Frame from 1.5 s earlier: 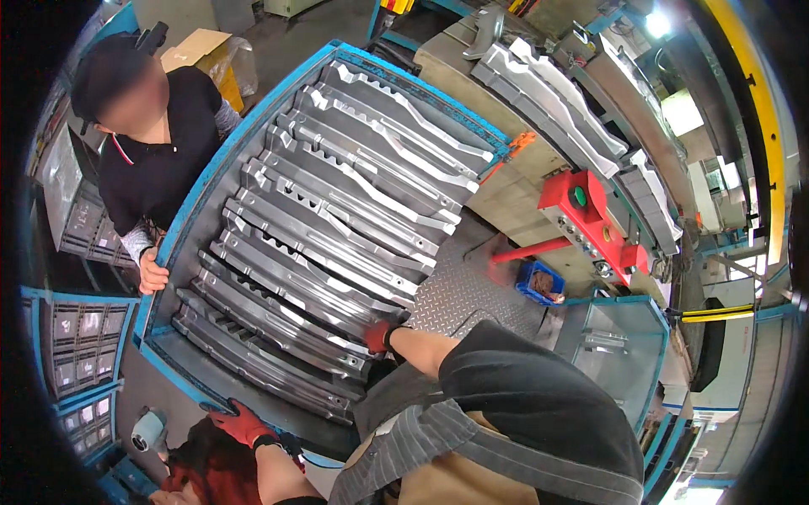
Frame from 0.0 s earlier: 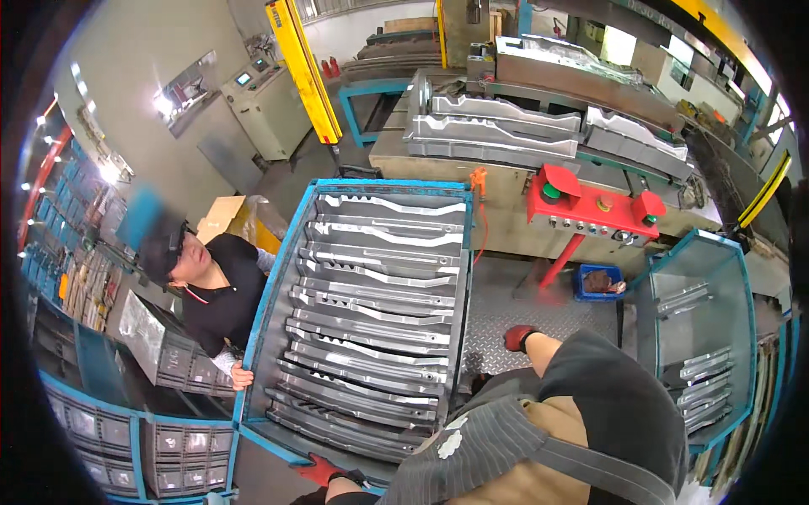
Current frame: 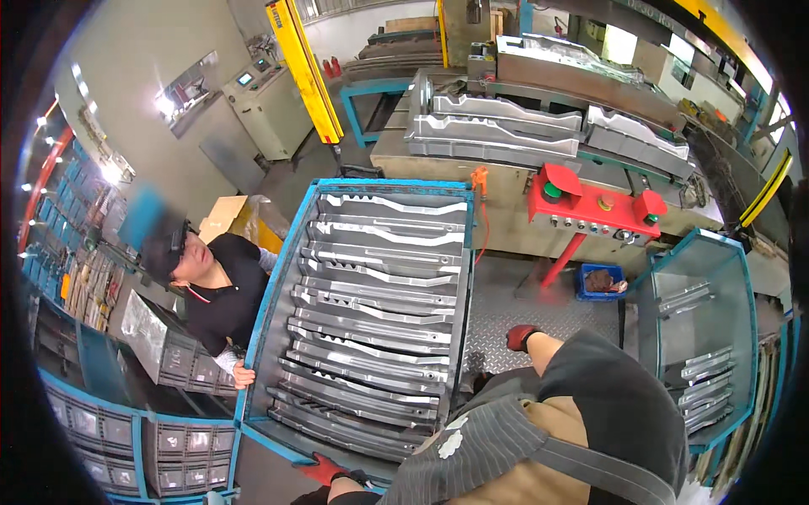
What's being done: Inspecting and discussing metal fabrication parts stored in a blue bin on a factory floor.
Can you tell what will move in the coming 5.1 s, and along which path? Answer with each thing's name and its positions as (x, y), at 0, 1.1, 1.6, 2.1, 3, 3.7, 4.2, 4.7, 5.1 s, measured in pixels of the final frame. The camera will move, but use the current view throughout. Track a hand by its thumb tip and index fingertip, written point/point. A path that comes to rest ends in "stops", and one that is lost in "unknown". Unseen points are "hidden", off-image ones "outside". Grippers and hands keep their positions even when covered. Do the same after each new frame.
left hand: (312, 455)/(291, 466) (341, 461)/(321, 474) (349, 468)/(327, 481) (348, 468)/(328, 482) (345, 474)/(329, 488) (349, 477)/(331, 490) (349, 475)/(329, 486) (345, 472)/(326, 482) (344, 471)/(325, 482)
right hand: (512, 343)/(513, 341) (446, 349)/(444, 340) (394, 294)/(387, 260) (399, 281)/(394, 249) (401, 283)/(393, 252) (403, 278)/(395, 252) (403, 280)/(396, 250) (405, 284)/(395, 250) (402, 286)/(394, 249)

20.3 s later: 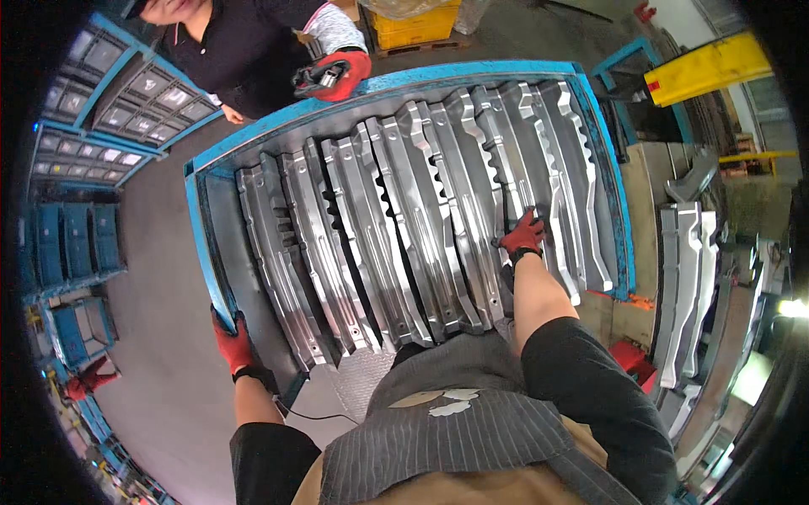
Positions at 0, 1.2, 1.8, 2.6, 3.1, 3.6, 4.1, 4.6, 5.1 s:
left hand: (238, 316)/(213, 308) (237, 316)/(212, 306) (236, 315)/(212, 306) (234, 315)/(212, 306) (230, 315)/(208, 307) (228, 313)/(202, 304) (384, 338)/(376, 317) (389, 302)/(387, 292) unknown
right hand: (498, 242)/(533, 208) (497, 243)/(531, 210) (496, 245)/(533, 209) (495, 243)/(529, 210) (492, 242)/(526, 211) (491, 231)/(524, 206) (560, 307)/(573, 279) (655, 322)/(670, 311) (682, 316)/(696, 309)

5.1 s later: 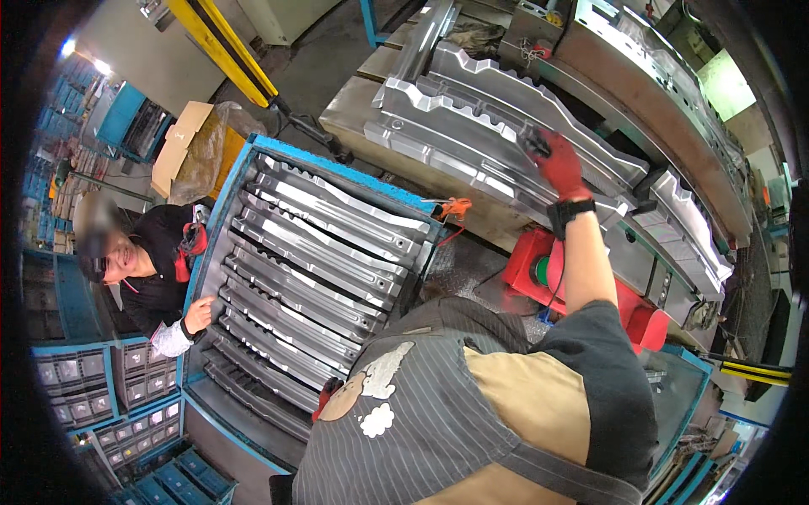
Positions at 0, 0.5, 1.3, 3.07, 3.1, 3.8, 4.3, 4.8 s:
long stamped silver metal panel: (541, 111) (542, 108) (537, 107) (543, 109) (544, 108) (540, 107) (367, 115) (257, 355)
right hand: (528, 156)/(538, 130) (537, 139)/(536, 122) (549, 138)/(543, 111) (528, 143)/(534, 117) (537, 139)/(543, 114) (562, 126)/(560, 101) (528, 112)/(506, 88) (305, 300)/(296, 297)

